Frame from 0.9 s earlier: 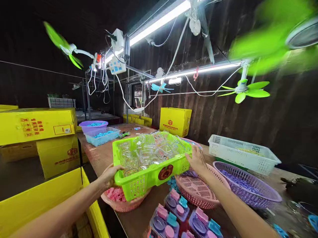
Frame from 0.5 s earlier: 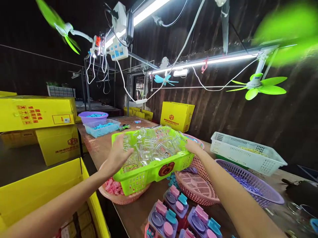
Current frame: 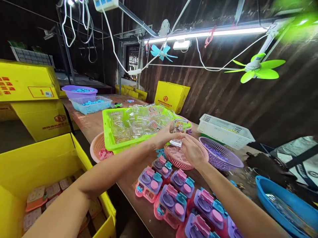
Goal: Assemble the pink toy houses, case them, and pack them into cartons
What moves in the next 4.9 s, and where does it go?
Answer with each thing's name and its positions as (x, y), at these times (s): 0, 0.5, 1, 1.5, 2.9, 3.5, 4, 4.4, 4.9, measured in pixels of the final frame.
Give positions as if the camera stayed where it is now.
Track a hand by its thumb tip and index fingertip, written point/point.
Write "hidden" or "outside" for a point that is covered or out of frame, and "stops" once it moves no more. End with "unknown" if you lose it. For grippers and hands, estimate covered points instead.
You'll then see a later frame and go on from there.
clear plastic cover: (177, 134) (178, 152) (162, 160) (184, 159) (169, 168) (157, 162) (155, 169) (149, 176) (151, 178)
left hand: (185, 134)/(182, 120) (166, 141)/(176, 126) (151, 114)/(155, 115) (179, 154)/(186, 152) (172, 185)/(173, 189) (161, 191)/(161, 186) (146, 167)/(144, 159) (120, 132)/(123, 121) (133, 135)/(134, 125)
right hand: (181, 132)/(175, 130) (176, 159)/(181, 147) (163, 166)/(165, 157) (187, 149)/(176, 149) (177, 170)/(167, 158) (163, 161)/(162, 153) (156, 177)/(158, 158) (153, 185)/(153, 168) (141, 129)/(147, 128)

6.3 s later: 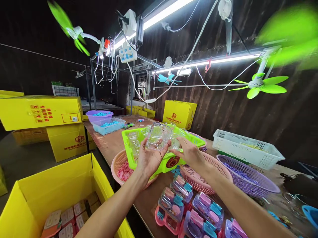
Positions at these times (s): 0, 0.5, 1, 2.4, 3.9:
clear plastic cover: (158, 137) (220, 234) (186, 206) (198, 223) (198, 223)
clear plastic cover: hidden hidden hidden (137, 142) outside
left hand: (150, 138)/(158, 138) (208, 232)/(211, 208) (185, 215)/(183, 190) (139, 150)/(137, 142) outside
right hand: (171, 146)/(173, 139) (205, 189)/(203, 179) outside/(195, 211) unknown

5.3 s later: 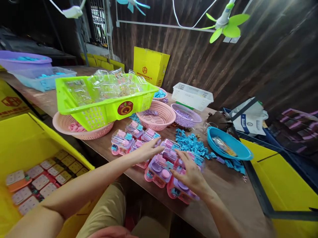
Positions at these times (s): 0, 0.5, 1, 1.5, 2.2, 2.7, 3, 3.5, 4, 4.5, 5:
pink toy house: (182, 190) (182, 190) (182, 190) (182, 190) (182, 190) (182, 190) (185, 186) (196, 193) (205, 199) (211, 202) (212, 202)
clear plastic cover: hidden hidden hidden (77, 79) (115, 93) (195, 168) (190, 180) (201, 188) (210, 196) (212, 198) (212, 198)
left hand: (164, 146)/(164, 141) (79, 88)/(83, 81) (89, 101)/(89, 101) (67, 71)/(73, 77) (118, 105)/(120, 87) (178, 172)/(185, 156) (169, 200)/(174, 188) (185, 220)/(187, 192) (205, 230)/(199, 189) (223, 237)/(203, 182) (221, 235)/(205, 184)

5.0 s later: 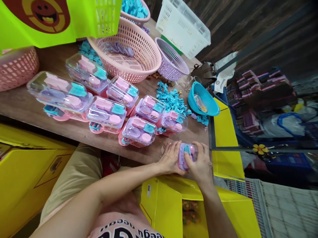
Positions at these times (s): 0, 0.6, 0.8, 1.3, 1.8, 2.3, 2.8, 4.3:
pink toy house: (186, 157) (185, 157) (185, 156) (182, 153) (182, 151) (186, 154) (208, 130) (208, 130)
pink toy house: (138, 133) (138, 133) (138, 133) (138, 133) (138, 133) (138, 133) (150, 139) (179, 160)
clear plastic cover: (140, 130) (140, 130) (140, 130) (140, 130) (140, 130) (140, 130) (151, 136) (181, 158)
clear plastic cover: (188, 155) (187, 155) (186, 154) (184, 151) (183, 149) (194, 154) (217, 129) (217, 129)
left hand: (187, 174)/(182, 141) (187, 175)/(182, 141) (187, 175)/(182, 141) (184, 171)/(182, 141) (184, 172)/(183, 141) (174, 177)/(181, 149) (144, 143)/(146, 124) (181, 178)/(176, 143)
right hand: (187, 151)/(191, 143) (186, 152)/(188, 143) (186, 153)/(189, 143) (184, 151)/(186, 142) (183, 150)/(185, 143) (192, 145)/(198, 137) (157, 145)/(159, 132) (181, 153)/(184, 145)

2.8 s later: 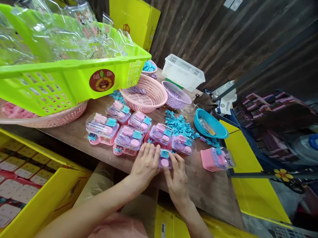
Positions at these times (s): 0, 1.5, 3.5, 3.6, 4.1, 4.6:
pink toy house: (163, 161) (193, 186) hidden (224, 172) stops
pink toy house: (182, 146) (182, 146) (190, 170) (189, 170) (193, 176) (192, 177)
clear plastic cover: (164, 158) (195, 183) hidden (232, 172) (235, 173) (235, 173)
left hand: (158, 165)/(159, 147) (198, 208)/(188, 166) (187, 183)/(194, 152) (187, 184)/(192, 148) (197, 201)/(186, 159) (194, 195)/(186, 159)
right hand: (170, 166)/(171, 154) (193, 178)/(196, 169) unknown

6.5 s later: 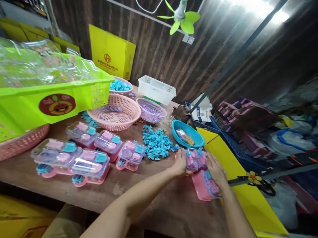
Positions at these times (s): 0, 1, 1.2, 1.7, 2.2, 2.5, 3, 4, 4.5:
pink toy house: (131, 156) (153, 189) (157, 194) (157, 194) (157, 194) (154, 187) (158, 194) (191, 184) (191, 184)
pink toy house: (91, 169) (91, 169) (91, 169) (91, 169) (91, 169) (91, 169) (91, 169) (133, 189) (141, 198)
clear plastic cover: (91, 163) (91, 163) (91, 163) (91, 163) (91, 163) (91, 163) (91, 163) (133, 186) (140, 195)
right hand: (207, 159)/(206, 154) (148, 177)/(153, 166) (151, 183)/(154, 174) (154, 185)/(155, 175) (152, 187)/(156, 177) (149, 186)/(152, 179) (153, 190)/(158, 173) (132, 184)/(138, 167) (141, 187)/(144, 177)

